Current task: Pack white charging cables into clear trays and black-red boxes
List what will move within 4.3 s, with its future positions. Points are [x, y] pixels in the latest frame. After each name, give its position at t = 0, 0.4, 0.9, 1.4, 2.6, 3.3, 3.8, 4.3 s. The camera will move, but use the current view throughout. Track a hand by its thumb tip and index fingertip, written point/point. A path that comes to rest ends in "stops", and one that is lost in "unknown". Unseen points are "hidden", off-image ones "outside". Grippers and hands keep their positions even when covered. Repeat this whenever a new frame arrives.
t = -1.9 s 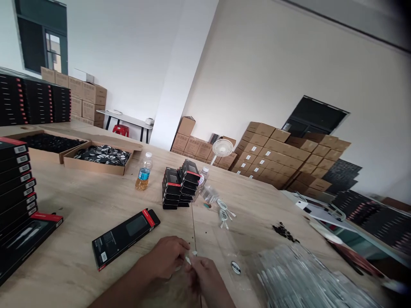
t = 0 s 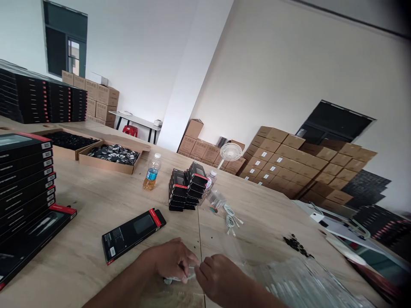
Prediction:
right hand: [203, 273]/[203, 281] [203, 277]/[203, 286] [199, 279]/[198, 290] [194, 270]/[193, 271] [194, 277]/[189, 278] [200, 271]/[199, 284] [198, 287]/[197, 295] [197, 275]/[203, 294]

